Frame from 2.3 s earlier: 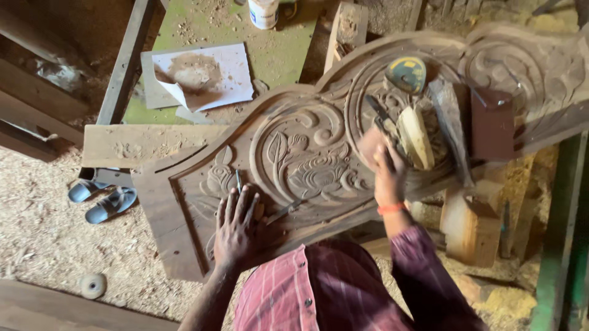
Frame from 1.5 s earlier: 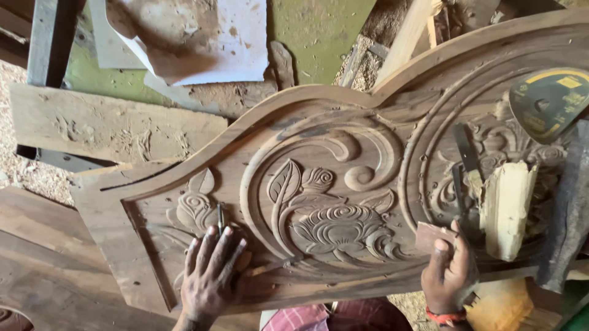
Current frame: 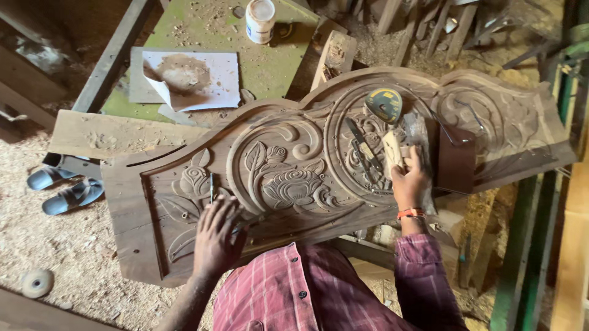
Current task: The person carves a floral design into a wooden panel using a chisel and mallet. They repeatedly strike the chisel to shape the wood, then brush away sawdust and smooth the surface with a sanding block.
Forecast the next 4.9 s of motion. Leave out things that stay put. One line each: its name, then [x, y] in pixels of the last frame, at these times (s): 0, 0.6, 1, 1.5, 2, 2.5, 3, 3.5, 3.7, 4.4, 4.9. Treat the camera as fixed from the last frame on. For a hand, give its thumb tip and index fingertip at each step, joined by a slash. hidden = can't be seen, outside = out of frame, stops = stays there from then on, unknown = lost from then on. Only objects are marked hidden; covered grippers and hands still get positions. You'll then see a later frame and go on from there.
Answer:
rolled tan sandpaper sheet: [394, 153] [311, 192] [299, 194] [302, 187] [305, 188] [307, 186] [320, 196] [339, 201] [336, 203] [339, 213] [313, 200]
small folded sandpaper scrap: hidden hidden hidden hidden hidden hidden [388, 152] [396, 133] stops
flat steel blade: [248, 223] [234, 223] stops
left hand: [245, 227]/[240, 205] [306, 202]/[310, 200] [291, 194]/[295, 193] [301, 196]/[301, 198] [300, 192]/[302, 196] [293, 189]/[294, 194] [300, 195]/[300, 200] [326, 199]/[315, 195] [319, 190]/[313, 181] [324, 198]/[325, 201] [299, 204]/[301, 192]
right hand: [393, 166]/[411, 146] [318, 207]/[319, 186] [312, 202]/[308, 184] [312, 195]/[314, 187] [314, 197]/[309, 182] [335, 196]/[336, 169] [392, 152]/[396, 148] [342, 190]/[338, 186] [341, 191]/[338, 185] [342, 207]/[339, 201] [324, 208]/[319, 200]

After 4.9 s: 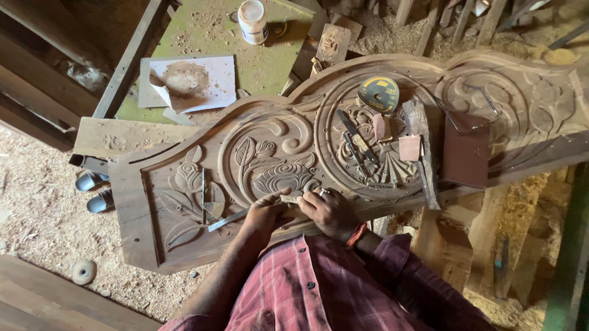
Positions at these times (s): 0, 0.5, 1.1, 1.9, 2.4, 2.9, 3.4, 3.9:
rolled tan sandpaper sheet: [296, 199] [295, 184] [335, 213] [344, 174] [349, 180] [343, 185] [319, 187] [344, 189]
flat steel blade: [229, 219] [229, 219] [229, 219] [235, 211] [239, 206] stops
thin metal carving chisel: [203, 195] [203, 195] [203, 195] [203, 195] [212, 188] [213, 184] [217, 189] [217, 189]
left hand: [284, 203]/[288, 190] [266, 191]/[267, 175] [292, 213]/[301, 205] [256, 229]/[265, 210] [215, 219]/[218, 205] [211, 209]/[210, 198] stops
right hand: [305, 206]/[300, 198] [308, 203]/[320, 189] [304, 210]/[304, 202] [334, 173]/[332, 161] [346, 175]/[345, 165] [328, 184]/[327, 174] [310, 190]/[304, 182] [331, 188]/[326, 183]

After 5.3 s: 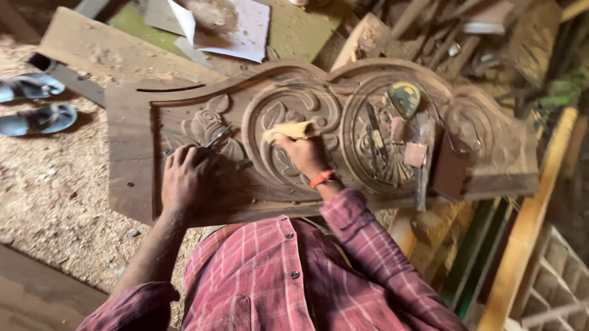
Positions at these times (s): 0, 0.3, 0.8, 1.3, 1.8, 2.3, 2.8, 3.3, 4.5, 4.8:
rolled tan sandpaper sheet: [289, 131] [291, 134] [301, 143] [292, 138] [287, 136] [285, 86] [305, 100] [321, 96] [316, 117] [310, 108]
left hand: [211, 171]/[213, 156] [216, 173]/[217, 156] [212, 173]/[216, 157] [211, 173]/[211, 156] [207, 172]/[210, 152] [207, 172]/[208, 153] [201, 168]/[201, 153] [201, 167]/[203, 153] [202, 162]/[203, 149] [203, 160]/[205, 147]
right hand: [277, 138]/[278, 133] [284, 137]/[287, 133] [285, 145]/[285, 142] [287, 134]/[286, 132] [280, 137]/[276, 134] [285, 86]/[281, 81] [293, 103]/[292, 99] [310, 92]/[312, 90] [301, 117]/[301, 110] [297, 108]/[300, 101]

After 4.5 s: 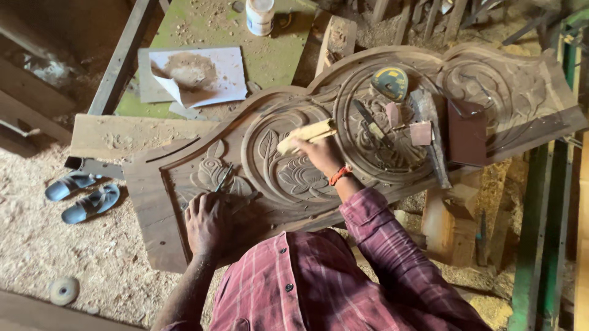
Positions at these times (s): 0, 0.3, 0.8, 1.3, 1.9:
rolled tan sandpaper sheet: [307, 135] [300, 130] [287, 119] [294, 164] [290, 177]
right hand: [295, 140]/[293, 134] [289, 134]/[289, 128] [285, 121]/[289, 123] [288, 167]/[287, 161] [285, 175]/[282, 168]

